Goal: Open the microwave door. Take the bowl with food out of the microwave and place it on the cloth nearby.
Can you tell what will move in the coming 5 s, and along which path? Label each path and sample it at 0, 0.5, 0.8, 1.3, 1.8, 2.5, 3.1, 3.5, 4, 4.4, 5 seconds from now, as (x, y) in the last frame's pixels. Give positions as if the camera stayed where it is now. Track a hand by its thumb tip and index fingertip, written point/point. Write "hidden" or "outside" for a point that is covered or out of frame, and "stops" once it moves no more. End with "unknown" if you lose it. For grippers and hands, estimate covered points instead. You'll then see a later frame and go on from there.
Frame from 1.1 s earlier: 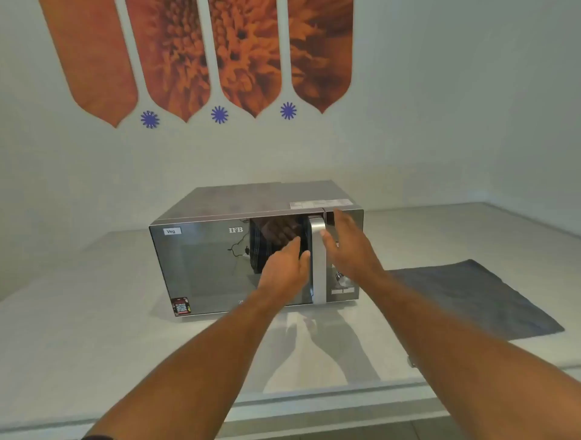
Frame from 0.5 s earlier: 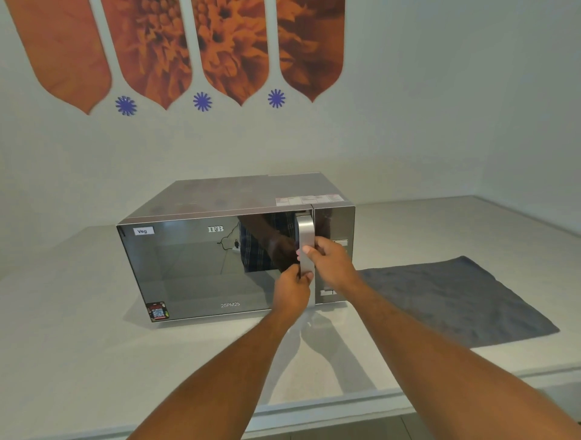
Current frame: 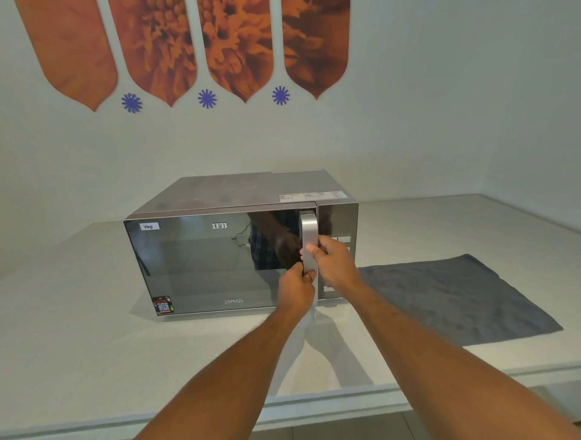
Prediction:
mirrored microwave door with silver handle: (225, 261) (220, 273) (214, 282) (198, 302) (174, 323) (123, 334) (88, 299) stops
left hand: (313, 268)/(311, 270) (319, 298)/(308, 291) (312, 329)/(282, 285) (334, 345)/(316, 303) (306, 354)/(261, 312) (206, 339)/(146, 315) (217, 294)/(199, 267) (228, 251)/(215, 242) (217, 235)/(222, 239) (221, 242)/(227, 251) (219, 248)/(227, 245)
right hand: (308, 243)/(306, 242) (321, 246)/(318, 247) (317, 254)/(311, 242) (294, 275)/(285, 274) (270, 279)/(260, 285) (239, 294)/(229, 300) (244, 277)/(239, 278) (249, 253)/(259, 240) (253, 234)/(265, 230) (252, 230)/(249, 238) (240, 249)/(246, 242)

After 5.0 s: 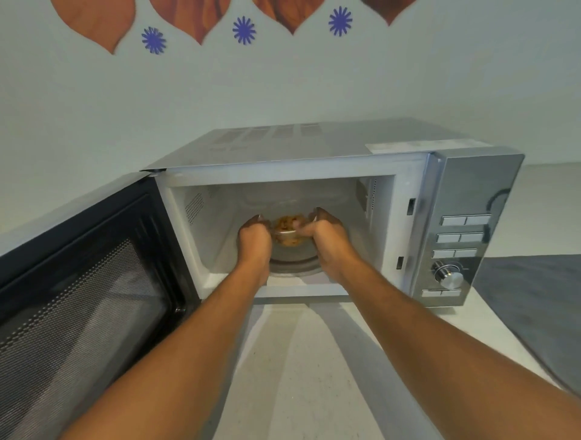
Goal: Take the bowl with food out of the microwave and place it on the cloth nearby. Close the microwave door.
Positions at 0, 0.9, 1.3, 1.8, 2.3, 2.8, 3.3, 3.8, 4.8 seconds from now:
mirrored microwave door with silver handle: (82, 295) (82, 295) (82, 295) (82, 295) (82, 295) (82, 295) (82, 295) (86, 386) (258, 279)
small glass bowl of orange food: (289, 230) (525, 349) outside outside outside stops
left hand: (264, 225)/(274, 221) (488, 352)/(497, 319) outside outside (569, 300)/(541, 275) (376, 343)/(375, 326) outside/(124, 413) outside outside
right hand: (293, 228)/(300, 219) (538, 399)/(535, 325) outside outside outside (493, 327)/(470, 311) (35, 438)/outside unknown

